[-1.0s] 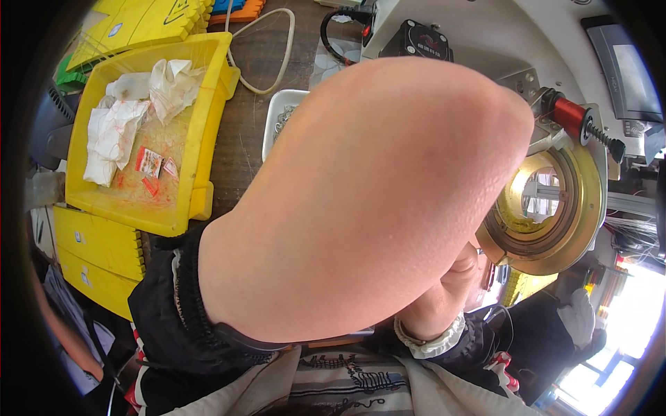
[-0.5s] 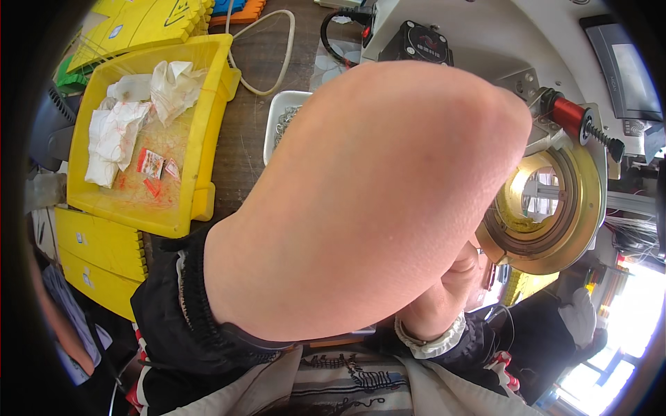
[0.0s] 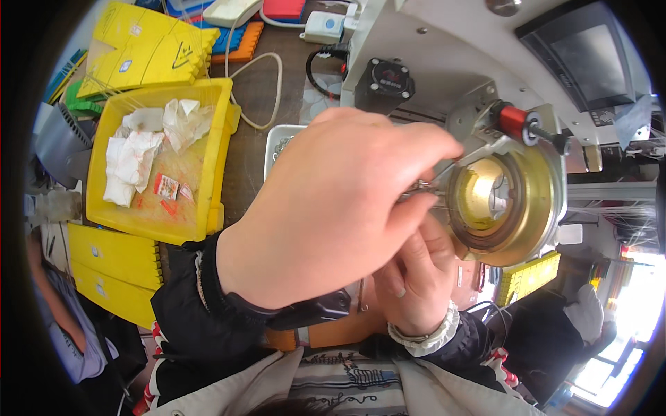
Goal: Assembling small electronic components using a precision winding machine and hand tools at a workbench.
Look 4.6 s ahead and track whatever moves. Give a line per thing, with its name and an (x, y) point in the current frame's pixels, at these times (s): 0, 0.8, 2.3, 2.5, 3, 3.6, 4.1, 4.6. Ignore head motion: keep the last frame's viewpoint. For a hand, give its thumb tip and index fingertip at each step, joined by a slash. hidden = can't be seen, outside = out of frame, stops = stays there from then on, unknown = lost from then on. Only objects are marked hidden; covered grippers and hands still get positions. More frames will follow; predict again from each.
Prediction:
thin wire strand: hidden (376, 202) (367, 214) (379, 204) (376, 203) (381, 203) (356, 225) (311, 272)
left hand: (408, 192)/(450, 150) (351, 163)/(369, 96) (452, 114)/(459, 103) (436, 123)/(451, 109) (437, 127)/(469, 117) (438, 135)/(483, 119) (454, 125)/(486, 122) (444, 99)/(465, 81)
right hand: (412, 221)/(379, 217) (378, 213)/(361, 211) (378, 214)/(368, 217) (378, 211)/(367, 214) (384, 207)/(374, 211) (387, 207)/(378, 214) (363, 228)/(364, 228) (316, 274)/(322, 275)

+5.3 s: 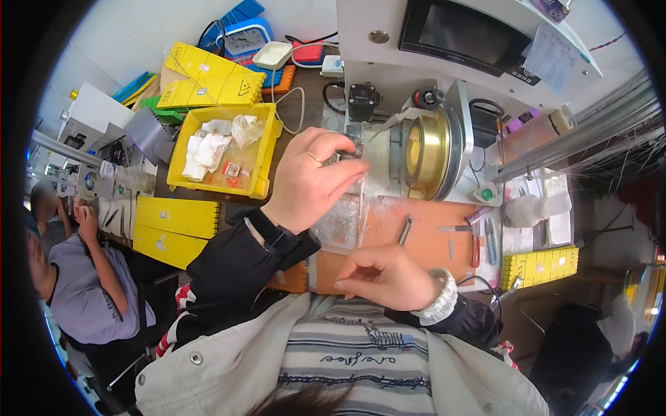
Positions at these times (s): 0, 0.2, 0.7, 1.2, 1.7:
thin wire strand: (343, 244) (395, 233) (384, 196) (371, 157) (327, 135)
left hand: (347, 171)/(359, 159) (361, 197)/(367, 192) (381, 174)/(381, 147) (353, 158)/(362, 148) (320, 139)/(326, 133)
right hand: (344, 287)/(346, 284) (414, 279)/(412, 271) (460, 221)/(459, 204) (468, 194)/(471, 179) (487, 160)/(478, 153)

